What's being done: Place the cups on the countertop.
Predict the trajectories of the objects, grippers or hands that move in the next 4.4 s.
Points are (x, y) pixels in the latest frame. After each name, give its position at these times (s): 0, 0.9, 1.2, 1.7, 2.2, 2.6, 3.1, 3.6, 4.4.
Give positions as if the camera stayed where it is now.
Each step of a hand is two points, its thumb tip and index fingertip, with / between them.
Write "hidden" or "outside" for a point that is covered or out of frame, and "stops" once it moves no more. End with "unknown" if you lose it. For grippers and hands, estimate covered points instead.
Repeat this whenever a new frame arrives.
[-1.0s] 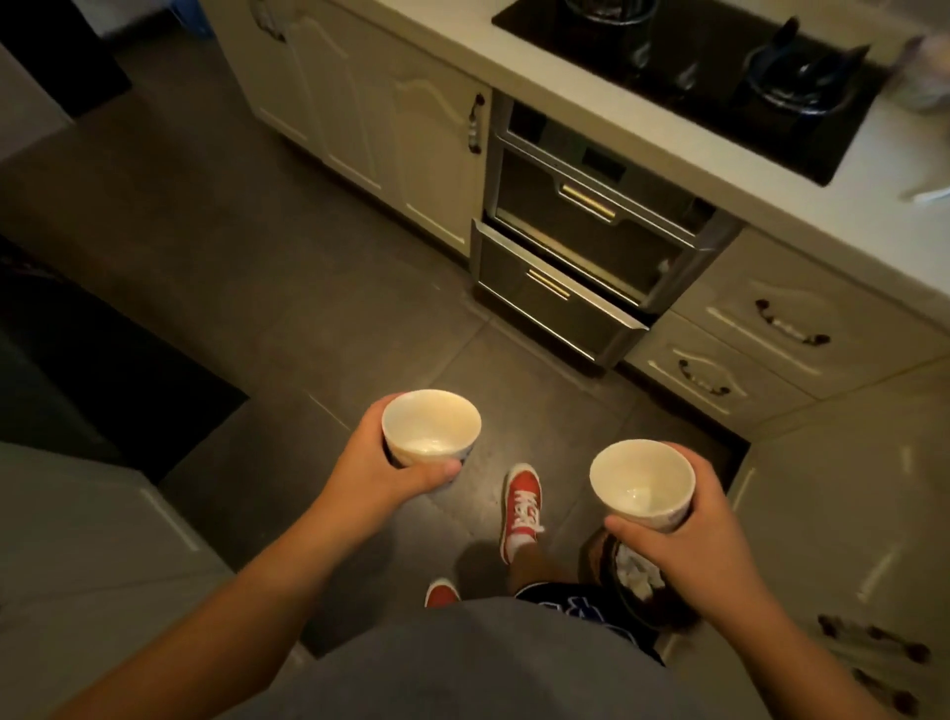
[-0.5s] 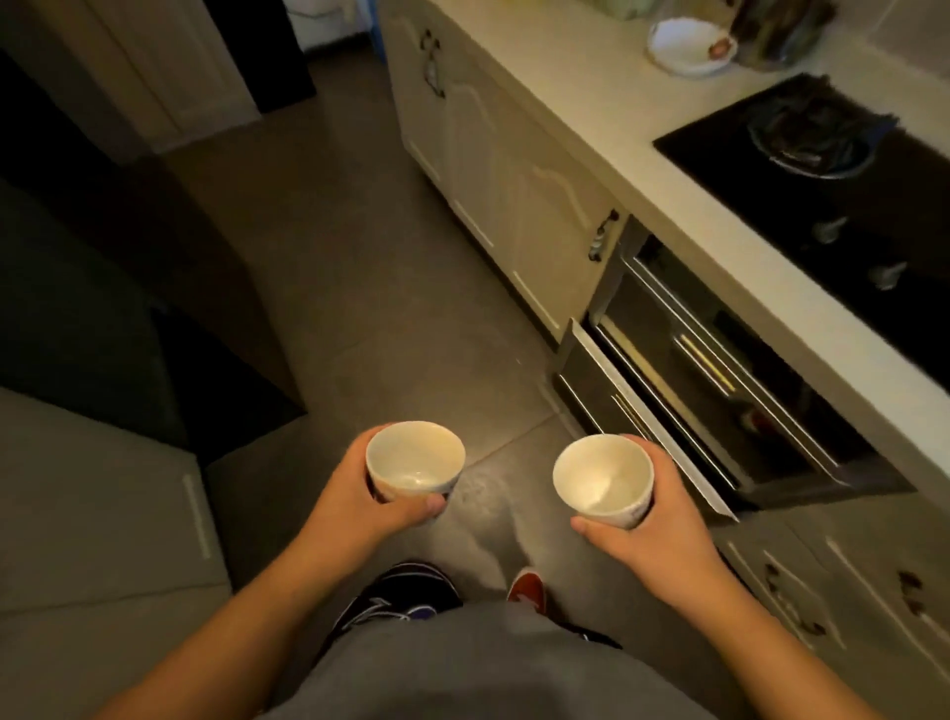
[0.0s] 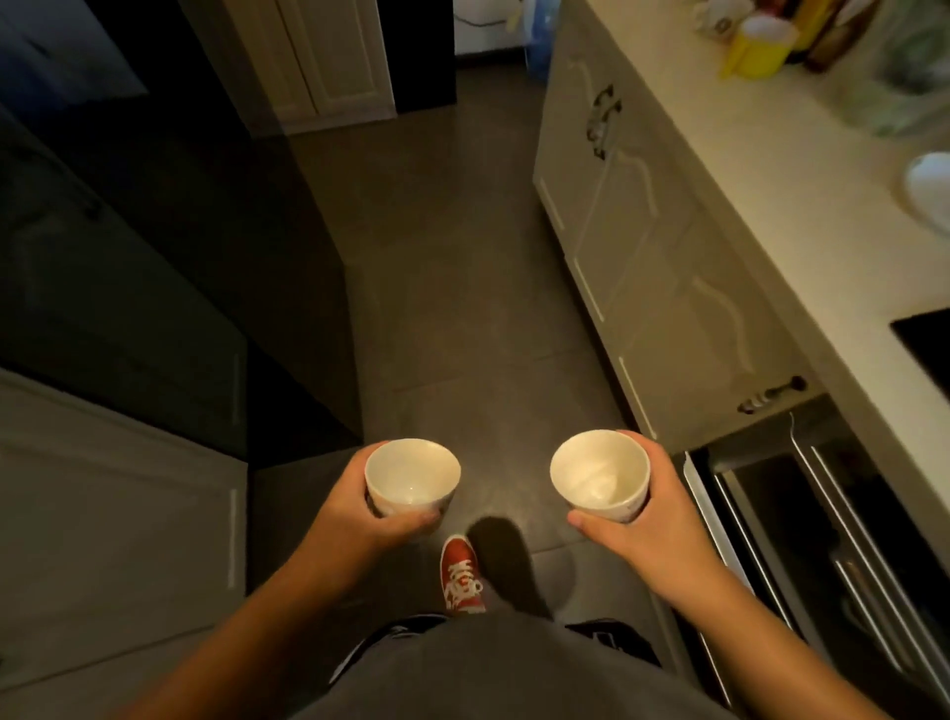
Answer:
small white ceramic cup: (411, 480) (509, 183) (475, 127) (486, 38) outside outside outside (669, 29) (668, 31)
small white ceramic cup: (600, 477) (644, 163) (585, 107) (597, 17) outside outside outside (716, 7) (701, 27)
left hand: (438, 519)/(406, 447) (536, 187)/(509, 153) (498, 129)/(474, 92) (498, 33)/(487, 15) outside outside outside (661, 24)/(691, 3) (635, 25)/(662, 18)
right hand: (570, 524)/(610, 437) (623, 185)/(641, 151) (569, 137)/(585, 89) (576, 30)/(606, 10) (621, 9)/outside outside outside (683, 12)/(739, 3) (668, 33)/(723, 21)

